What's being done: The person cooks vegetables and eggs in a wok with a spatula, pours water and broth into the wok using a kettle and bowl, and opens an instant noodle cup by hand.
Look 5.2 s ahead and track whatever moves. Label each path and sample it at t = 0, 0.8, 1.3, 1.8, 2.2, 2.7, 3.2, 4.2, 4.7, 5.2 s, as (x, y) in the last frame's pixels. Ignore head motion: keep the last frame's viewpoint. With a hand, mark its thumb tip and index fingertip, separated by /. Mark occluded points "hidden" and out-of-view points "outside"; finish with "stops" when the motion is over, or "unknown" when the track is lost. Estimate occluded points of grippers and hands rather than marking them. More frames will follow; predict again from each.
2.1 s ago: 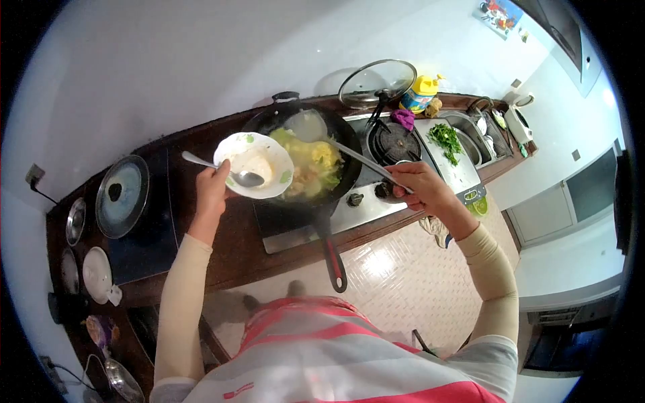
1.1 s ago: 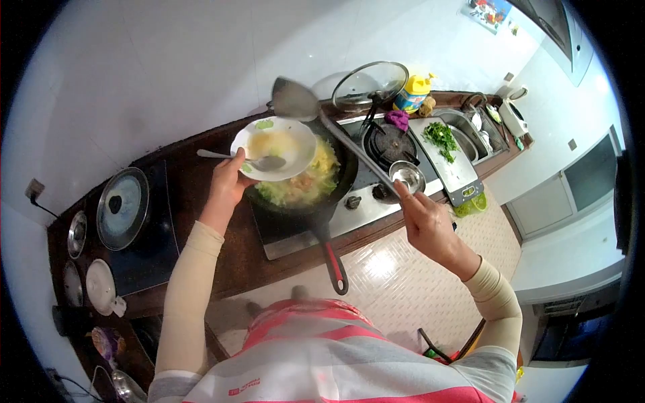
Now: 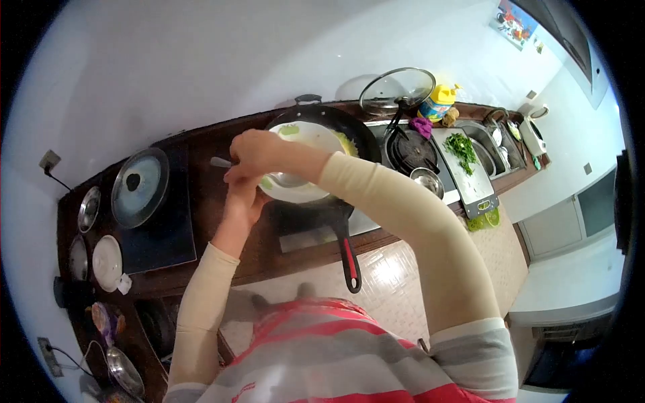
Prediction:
white bowl with green pattern: (300, 161) (288, 160) (280, 161) (275, 160) (279, 156) (300, 144) (320, 144) (335, 131) (290, 123) (332, 108)
metal spoon: (228, 164) (287, 135) (296, 159) (301, 175) (313, 173) (333, 174) (344, 160) (352, 180) (369, 177) (481, 188)
left hand: (263, 164)/(259, 158) (244, 158)/(258, 160) (240, 157)/(250, 160) (245, 152)/(249, 155) (259, 142)/(259, 139) (297, 118)/(296, 112) (322, 117)/(326, 110) (319, 137)/(341, 120) (283, 105)/(288, 92) (321, 123)/(313, 121)
right hand: (236, 174)/(243, 160) (296, 127)/(300, 129) (322, 169)/(312, 163) (331, 192)/(323, 187) (332, 192)/(329, 183) (342, 193)/(340, 182) (345, 194)/(341, 179) (353, 200)/(350, 189) (393, 193)/(391, 188) (500, 204)/(497, 199)

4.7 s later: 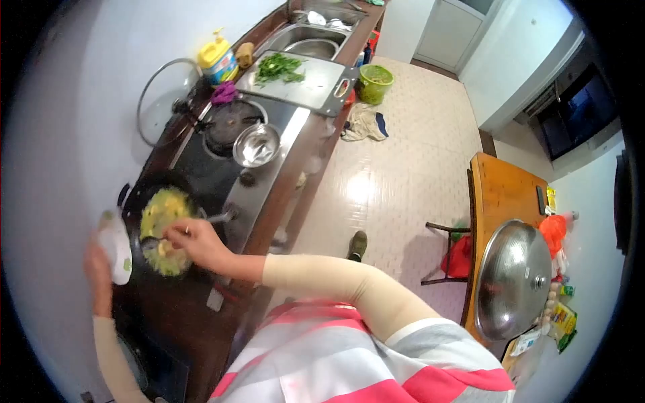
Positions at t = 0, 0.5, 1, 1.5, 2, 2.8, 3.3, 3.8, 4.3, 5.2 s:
white bowl with green pattern: (115, 247) (112, 214) (273, 52) (321, 47) (318, 58) (312, 55) (312, 55) (312, 55) (312, 55) hidden
metal spoon: (163, 239) (277, 104) (333, 21) (328, 10) (329, 20) (320, 50) (315, 53) (315, 53) hidden hidden
left hand: (97, 249)/(92, 236) (111, 242)/(114, 238) (266, 47)/(263, 52) (311, 46)/(314, 49) (312, 57)/(314, 61) (347, 42)/(341, 40) (355, 65)/(349, 66) (381, 119)/(380, 125) (371, 189)/(363, 197) (389, 383)/(366, 377)
right hand: (177, 239)/(171, 237) (319, 90)/(308, 91) (357, 22)/(351, 21) (344, 7)/(340, 9) (338, 12)/(335, 16) (321, 41)/(321, 45) (325, 52)/(320, 50) (340, 93)/(336, 94) (327, 179)/(321, 185) (337, 372)/(336, 371)

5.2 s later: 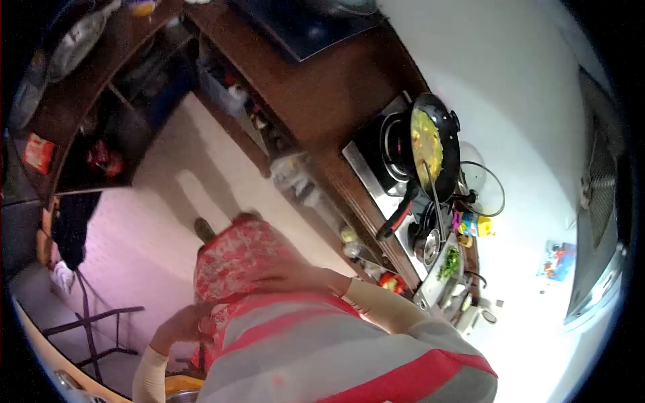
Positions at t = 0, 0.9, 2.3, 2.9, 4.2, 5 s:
long metal spatula: (431, 186) (431, 186) (432, 175) (450, 159) (457, 189) (444, 225)
black electric kettle: outside outside outside hidden outside (476, 122)
left hand: (217, 340)/(221, 308) (147, 175)/(160, 170) outside outside unknown
right hand: (262, 289)/(250, 279) (250, 182)/(274, 160) (438, 205)/(437, 212) (444, 199)/(451, 202) (441, 239)/(451, 233) (425, 257)/(439, 252)

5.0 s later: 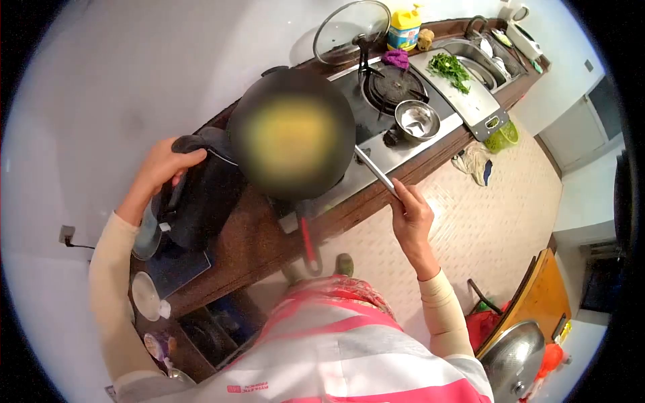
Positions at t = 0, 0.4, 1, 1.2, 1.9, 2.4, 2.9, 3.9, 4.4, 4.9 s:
long metal spatula: (365, 159) (370, 160) (369, 149) (367, 147) (353, 113) (315, 129) (333, 109) (376, 122) (459, 122) hidden
black electric kettle: (205, 191) (207, 182) (200, 183) (198, 183) (198, 189) (190, 235) (194, 239) (205, 239) (199, 268) (157, 348)
left hand: (203, 153)/(188, 163) (217, 143)/(204, 150) (213, 146)/(202, 150) (211, 147)/(201, 151) (162, 199)/(161, 204) (153, 270)/(142, 260) (164, 278)/(163, 273) (170, 273)/(158, 260) (167, 306)/(162, 302) (147, 395)/(152, 395)
right hand: (397, 201)/(396, 183) (399, 201)/(400, 184) (403, 196)/(401, 178) (402, 194)/(400, 176) (389, 145)/(386, 130) (369, 156)/(364, 142) (400, 145)/(388, 128) (411, 183)/(407, 181) (450, 146)/(446, 148) (443, 133)/(438, 134)

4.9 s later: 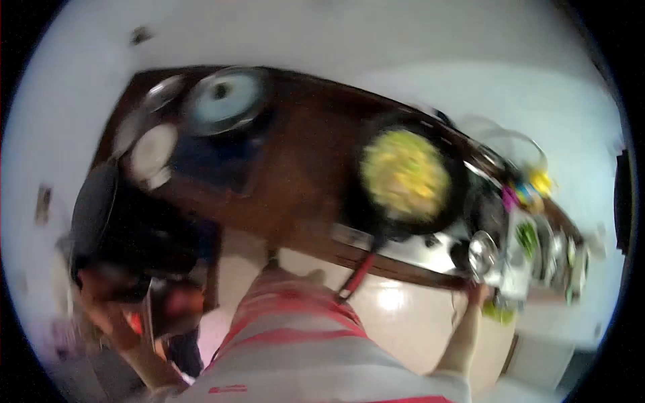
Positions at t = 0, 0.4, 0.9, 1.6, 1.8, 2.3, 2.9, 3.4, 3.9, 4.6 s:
black electric kettle: (131, 227) (49, 218) (75, 173) (93, 177) (93, 179) (94, 184) stops
purple instant noodle cup: (123, 200) (123, 200) (123, 200) (123, 200) (123, 200) (123, 200) (124, 198) (137, 196) (136, 203) (150, 197)
left hand: (84, 270)/(89, 272) (22, 248)/(28, 254) (53, 180)/(55, 184) (72, 178)/(73, 182) (73, 181)/(74, 184) (74, 188)/(76, 192) (109, 200)/(104, 190) (121, 198)/(110, 184) (107, 201)/(107, 201) (122, 207)/(119, 196)
right hand: (483, 278)/(480, 275) (494, 284)/(494, 281) (354, 202)/(352, 208) (176, 228)/(181, 225) (174, 228)/(176, 224) (167, 221)/(169, 218) (128, 200)/(126, 197) (127, 195)/(130, 185) (133, 195)/(137, 182) (137, 189)/(140, 177)

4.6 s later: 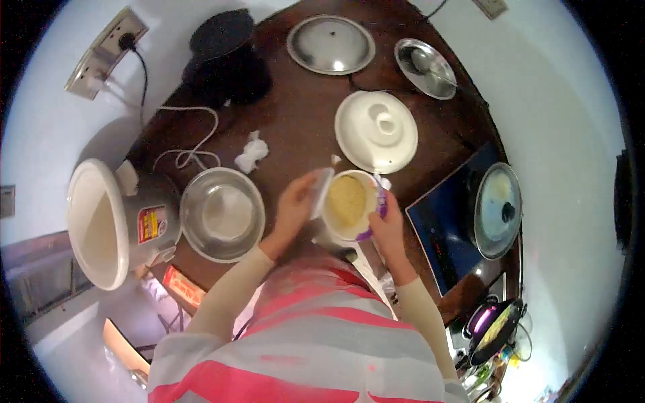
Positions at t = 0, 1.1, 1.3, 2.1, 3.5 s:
purple instant noodle cup: (353, 206) (357, 331) (349, 347) (312, 361) (340, 379)
left hand: (310, 195)/(314, 173) (325, 358)/(340, 318) (317, 366)/(344, 326) (285, 368)/(307, 341) (342, 400)/(353, 373)
right hand: (373, 214)/(378, 191) (385, 346)/(383, 342) (371, 361)/(360, 364) (324, 384)/(311, 379) outside

